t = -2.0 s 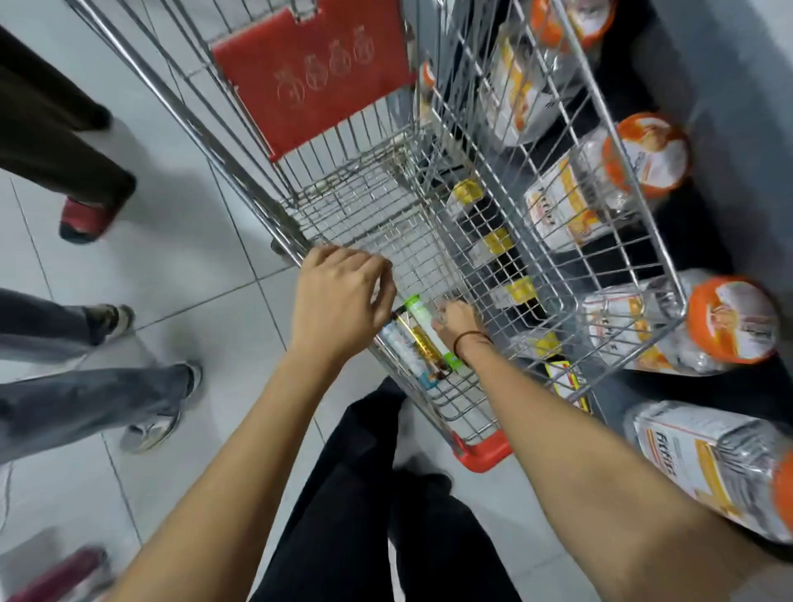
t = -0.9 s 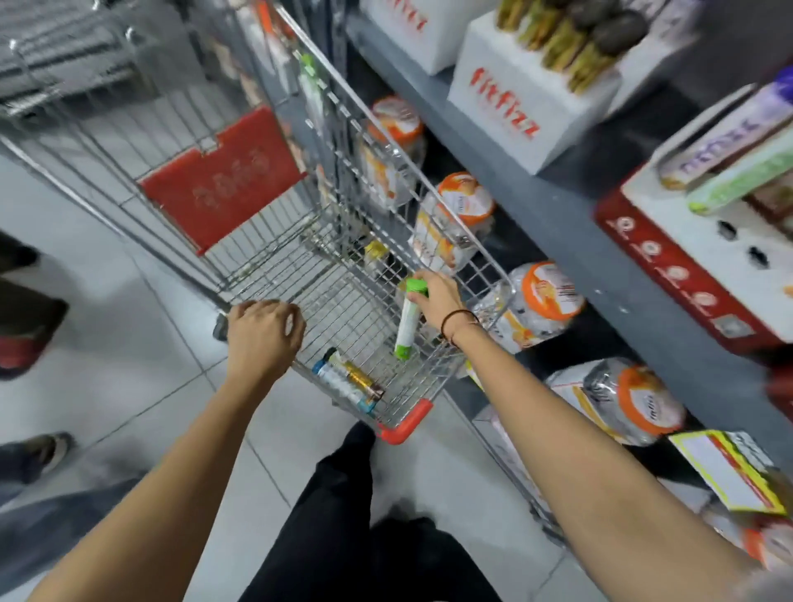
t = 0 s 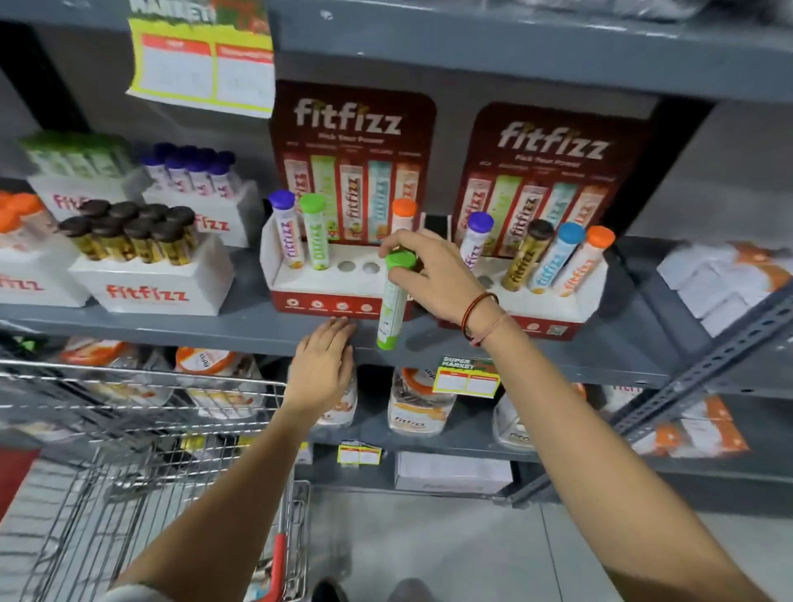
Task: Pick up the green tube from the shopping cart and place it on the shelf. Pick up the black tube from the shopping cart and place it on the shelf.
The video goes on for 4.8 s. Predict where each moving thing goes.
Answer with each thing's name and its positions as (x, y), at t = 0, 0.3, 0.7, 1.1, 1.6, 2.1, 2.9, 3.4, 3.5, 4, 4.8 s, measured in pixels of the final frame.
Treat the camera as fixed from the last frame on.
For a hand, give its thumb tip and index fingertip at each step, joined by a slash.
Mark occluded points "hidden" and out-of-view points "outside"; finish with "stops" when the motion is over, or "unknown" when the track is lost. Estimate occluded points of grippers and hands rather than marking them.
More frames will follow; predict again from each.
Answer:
green-capped tube: (394, 302) (425, 291) (436, 293) (475, 275) (502, 248) (501, 252) (504, 244) stops
black-capped gold tube: (242, 574) (242, 574) (242, 574) (242, 574) (242, 574) (242, 574) (242, 574) (242, 574) (242, 574) (239, 579) (235, 520)
left hand: (349, 348)/(349, 332) (353, 355)/(351, 337) (355, 356)/(352, 336) (401, 359)/(395, 336) (423, 365)/(415, 334) (425, 365)/(416, 331) (286, 366)/(289, 362) (72, 562)/(79, 550) (64, 579)/(75, 573) (73, 591)/(80, 588) (80, 601)/(84, 596)
right hand: (390, 273)/(381, 257) (424, 273)/(418, 263) (434, 266)/(439, 258) (485, 251)/(471, 232) (523, 234)/(503, 212) (517, 244)/(494, 208) (389, 250)/(382, 244) (198, 485)/(194, 487) (195, 519)/(194, 522) (194, 589)/(193, 566) (220, 512)/(213, 502)

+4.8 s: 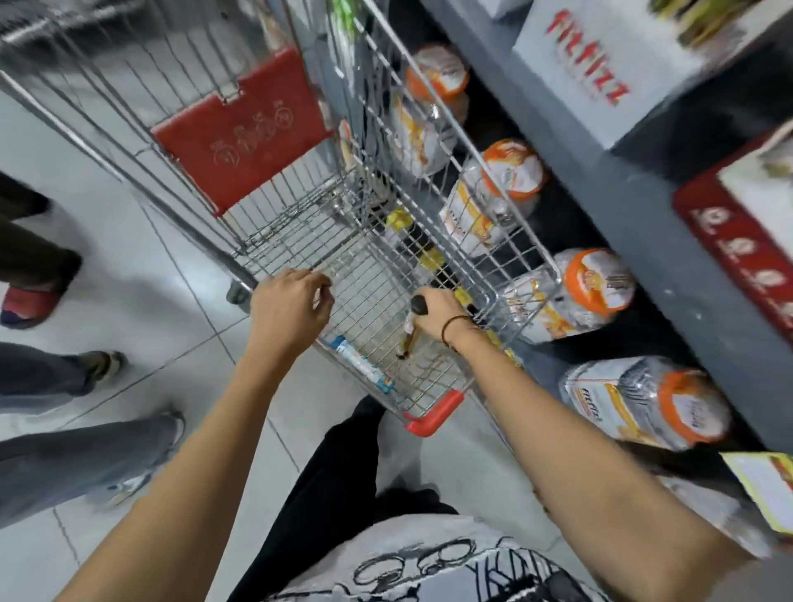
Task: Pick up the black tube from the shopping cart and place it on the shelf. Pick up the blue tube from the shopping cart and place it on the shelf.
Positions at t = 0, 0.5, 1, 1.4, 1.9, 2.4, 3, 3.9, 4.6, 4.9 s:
black-capped gold tube: (411, 326) (624, 278) outside outside outside outside outside stops
blue-capped tube: (362, 364) (362, 364) (362, 364) (362, 364) (362, 364) (362, 364) (362, 364) (362, 364) (373, 371) (379, 350)
left hand: (322, 290)/(325, 289) (541, 239)/(541, 231) (698, 324)/(684, 293) (732, 333)/(695, 290) (691, 330)/(698, 289) (689, 328)/(698, 290) (663, 291)/(668, 268) (330, 277)/(328, 265) (328, 272)/(328, 269) (329, 275)/(329, 273)
right hand: (417, 316)/(414, 301) (657, 275)/(676, 259) outside outside outside outside outside (367, 333)/(358, 333) (352, 351)/(343, 341) (377, 325)/(368, 319)

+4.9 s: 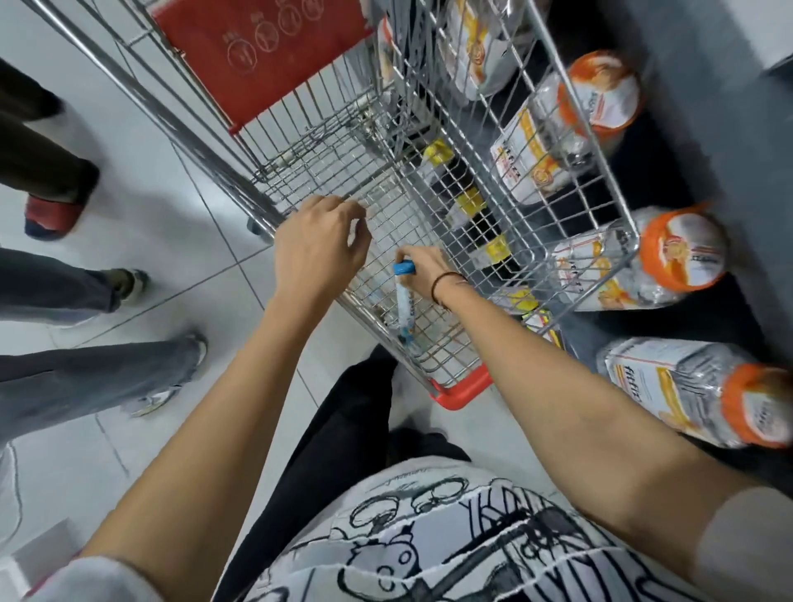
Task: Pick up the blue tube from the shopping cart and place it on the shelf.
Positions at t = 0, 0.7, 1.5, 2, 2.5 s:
blue-capped tube: (405, 302) (538, 218) outside outside outside
left hand: (360, 217)/(359, 215) (476, 192)/(483, 172) outside (787, 320)/outside outside
right hand: (407, 276)/(398, 268) (588, 237)/(591, 191) outside outside outside

